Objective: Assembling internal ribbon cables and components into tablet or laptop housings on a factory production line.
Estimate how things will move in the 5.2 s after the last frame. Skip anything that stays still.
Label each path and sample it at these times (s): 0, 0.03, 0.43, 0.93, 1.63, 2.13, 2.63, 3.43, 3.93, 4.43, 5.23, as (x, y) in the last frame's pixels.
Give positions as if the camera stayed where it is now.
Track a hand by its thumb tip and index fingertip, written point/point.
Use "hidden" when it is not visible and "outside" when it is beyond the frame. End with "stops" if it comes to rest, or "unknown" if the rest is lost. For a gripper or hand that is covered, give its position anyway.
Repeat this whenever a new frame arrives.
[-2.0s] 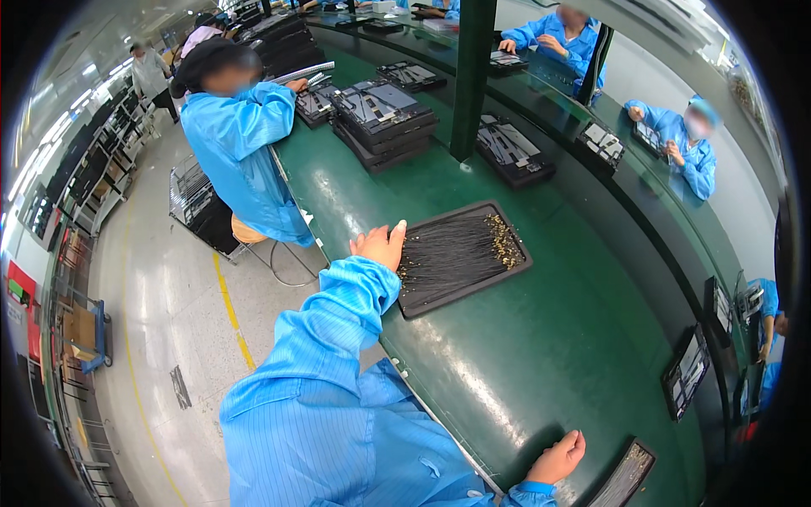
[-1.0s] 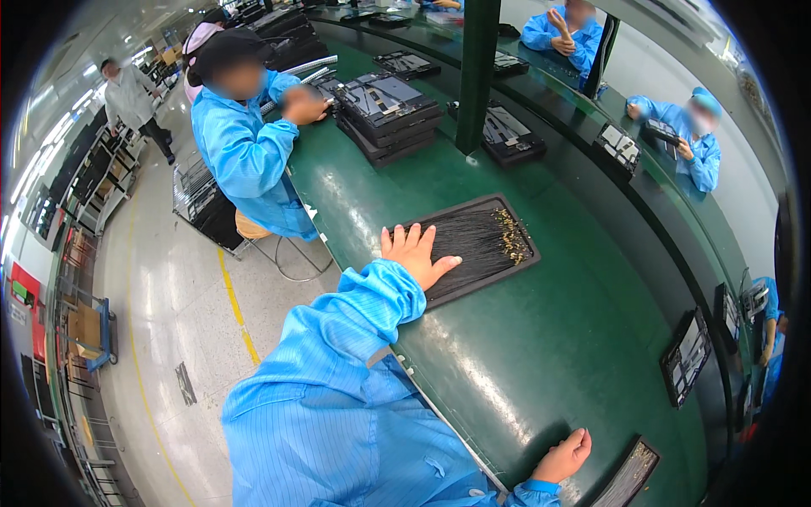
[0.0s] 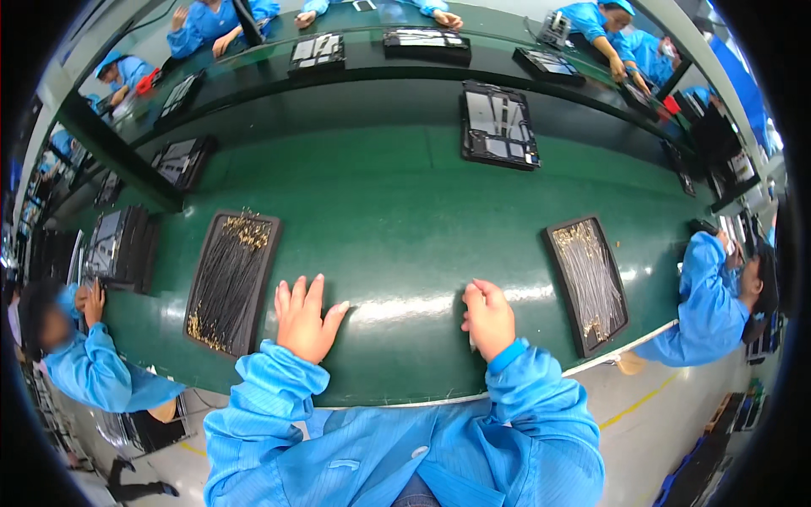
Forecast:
open tablet housing: (498, 124) (498, 124) (498, 124) (475, 91) (468, 100) (449, 110) (415, 264) (389, 269) (402, 300) stops
black foam pad: (466, 142) (466, 142) (466, 142) (435, 114) (426, 113) (400, 117) (357, 222) (313, 299) hidden hidden hidden
white pen-shaped pressing tool: (473, 340) (468, 331) (481, 205) (475, 172) (475, 165) (465, 200) (461, 368) (420, 416) hidden hidden hidden
left hand: (335, 304)/(312, 275) (335, 300)/(313, 273) (339, 292)/(313, 272) (335, 300)/(311, 279) (337, 302)/(313, 282) (335, 302)/(312, 280) (330, 279)/(354, 268) (331, 309)/(345, 287) (320, 272)/(309, 259) (231, 269)/(224, 274) (219, 289)/(214, 291)
right hand: (473, 288)/(474, 283) (472, 280)/(472, 276) (497, 167)/(486, 177) (494, 137)/(482, 147) (498, 134)/(483, 141) (471, 156)/(462, 166) (458, 314)/(442, 326) (399, 362)/(382, 378) (570, 316)/(578, 315) (534, 310)/(544, 306) (415, 375)/(416, 360)

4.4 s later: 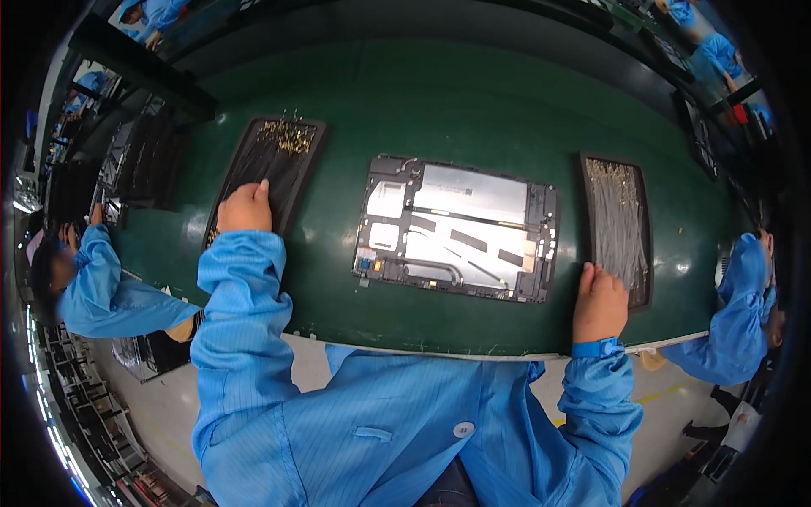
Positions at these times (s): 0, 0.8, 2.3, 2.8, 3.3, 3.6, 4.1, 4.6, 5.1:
white pen-shaped pressing tool: hidden hidden (472, 350) (450, 282) (443, 280) stops
thin black antenna cable: hidden (239, 197) (429, 300) (318, 298) (319, 297) (320, 296) (321, 286) stops
left hand: (263, 182)/(254, 188) (246, 203)/(241, 205) (412, 309)/(415, 299) (402, 289)/(408, 277) (399, 293)/(409, 276) (400, 292)/(409, 276) (400, 292)/(409, 277) (402, 289)/(408, 276) (401, 285)/(407, 273)
right hand: (591, 270)/(601, 267) (459, 319)/(461, 301) (468, 302)/(454, 317) (474, 264)/(476, 236) (452, 275)/(459, 254) (453, 275)/(457, 258) (459, 270)/(464, 253) stops

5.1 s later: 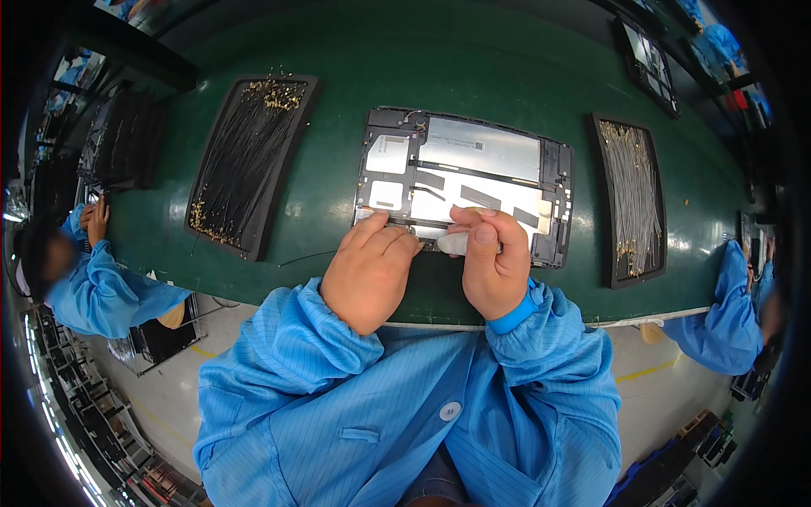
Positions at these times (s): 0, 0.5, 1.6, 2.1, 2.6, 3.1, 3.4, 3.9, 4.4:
white pen-shaped pressing tool: (454, 243) (443, 248) (449, 239) (451, 208) hidden hidden hidden hidden (529, 337)
thin black antenna cable: (317, 255) (328, 256) (386, 277) (399, 264) (415, 206) (418, 202) (415, 203) (449, 187) (496, 165)
thin gray antenna cable: hidden hidden hidden hidden hidden (637, 255) (639, 254) (639, 308) (410, 264)
left hand: (403, 254)/(409, 241) (421, 260)/(427, 240) (400, 301)/(399, 285) (411, 276)/(415, 269) (408, 246)/(424, 263) (411, 245)/(425, 259) (409, 247)/(425, 258) (504, 336)/(518, 291) (494, 302)/(504, 289)
right hand: (468, 234)/(473, 215) (445, 238)/(445, 227) (471, 218)/(469, 189) (432, 199)/(430, 177) (555, 142)/(548, 141) (638, 264)/(638, 266) (645, 261)/(644, 265) (660, 294)/(642, 289) (522, 283)/(507, 302)

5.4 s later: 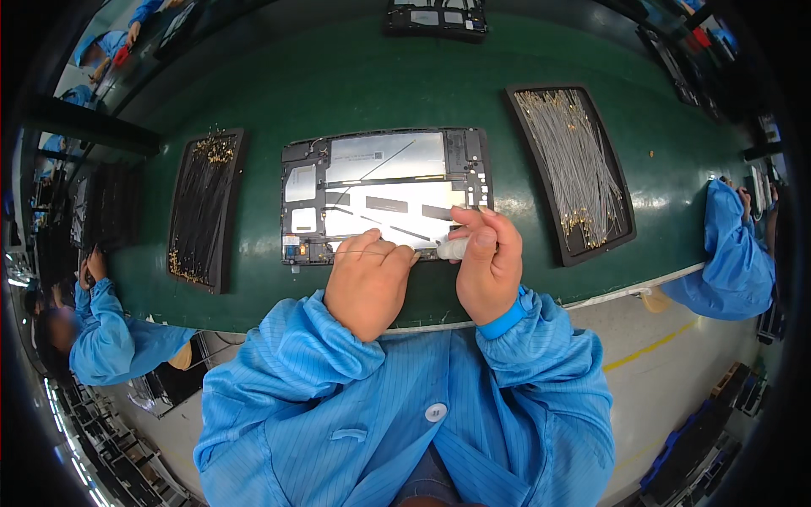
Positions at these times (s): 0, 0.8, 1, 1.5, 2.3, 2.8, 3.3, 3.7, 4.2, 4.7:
open tablet housing: (387, 196) (387, 193) (387, 193) (360, 141) (243, 84) (201, 71) stops
black foam pad: hidden hidden hidden hidden (296, 66) (255, 56) stops
open tablet housing: (435, 14) (435, 14) (435, 14) (435, 14) (435, 14) outside outside (361, 239) (387, 224) (412, 199)
black foam pad: hidden outside outside outside outside outside outside (440, 313) (419, 290) (430, 265)
white pen-shaped pressing tool: (452, 250) (450, 243) (526, 268) (422, 266) hidden hidden hidden hidden hidden hidden
thin black antenna cable: (373, 171) (373, 171) (373, 171) (356, 100) hidden hidden hidden hidden hidden hidden
thin gray antenna cable: (324, 264) (402, 247) hidden hidden hidden hidden hidden hidden hidden hidden
left hand: (409, 265)/(408, 255) (369, 233)/(375, 212) (291, 210)/(289, 208) (321, 194)/(351, 188) (224, 86)/(233, 86) (311, 36)/(309, 62) (305, 22)/(311, 19) (295, 187)/(316, 204) (299, 136)/(324, 172) (216, 191)/(206, 192)
right hand: (473, 237)/(479, 213) (457, 208)/(456, 196) (509, 208)/(508, 202) (404, 199)/(395, 237) (473, 196)/(474, 187) (482, 200)/(481, 185) (483, 199)/(483, 185) (503, 161)/(514, 149) (518, 153)/(529, 145) (517, 152)/(527, 144)

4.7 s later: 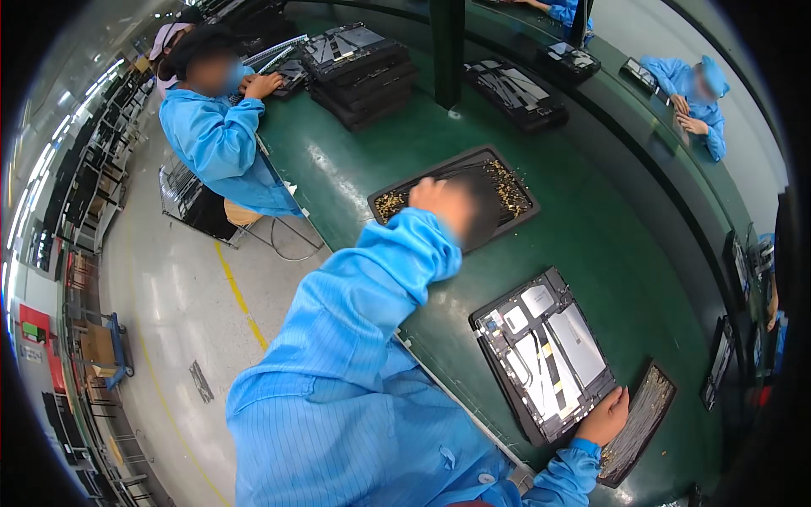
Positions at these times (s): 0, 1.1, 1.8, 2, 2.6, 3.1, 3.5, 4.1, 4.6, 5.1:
open tablet housing: (547, 352) (567, 335) stops
black foam pad: (509, 395) (546, 378) stops
white pen-shaped pressing tool: hidden hidden (520, 448) (512, 444) (541, 401) (557, 366) (553, 362) (553, 363) (554, 355) (557, 356)
thin black antenna cable: (456, 171) (507, 359) (506, 387) (504, 399) (464, 327) (460, 324) (460, 323) (467, 328) (473, 332) (502, 353)
left hand: (472, 205)/(460, 191) (486, 353)/(492, 341) (482, 375)/(493, 365) (486, 391)/(504, 381) (511, 355)/(520, 351) stops
right hand: (620, 390)/(626, 389) (537, 385)/(544, 371) (522, 418)/(513, 418) (515, 407)/(502, 410) (566, 366)/(553, 359) (577, 365)/(583, 350) (572, 360)/(576, 349) (570, 359)/(569, 353) (580, 338)/(567, 338) (593, 345)/(585, 333)

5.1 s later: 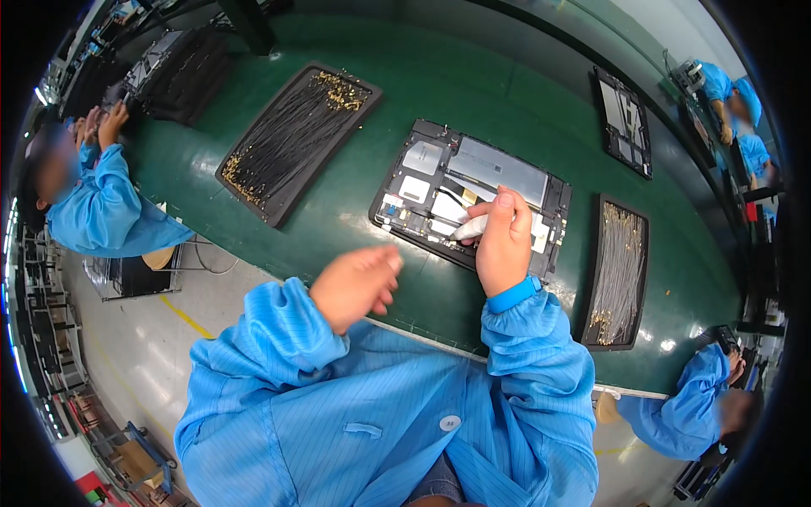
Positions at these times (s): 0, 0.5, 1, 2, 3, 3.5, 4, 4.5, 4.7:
white pen-shaped pressing tool: (470, 228) hidden hidden hidden (497, 363) (541, 292) (533, 271) stops
thin black antenna cable: (405, 252) (415, 235) (435, 204) (445, 194) stops
thin gray antenna cable: hidden hidden hidden (635, 328) (477, 325) (408, 249) (411, 241) stops
left hand: (395, 255)/(398, 251) (421, 247)/(415, 263) (422, 232)/(424, 255) (438, 256)/(436, 262) (462, 335)/(473, 320) (481, 266)/(489, 261) stops
right hand: (503, 197)/(494, 190) (434, 209)/(439, 186) (580, 196)/(577, 198) (648, 332)/(644, 338) (485, 323)/(475, 337) (580, 257)/(564, 248) (557, 267)/(559, 251) (553, 266)/(551, 252) (550, 266)/(549, 253)

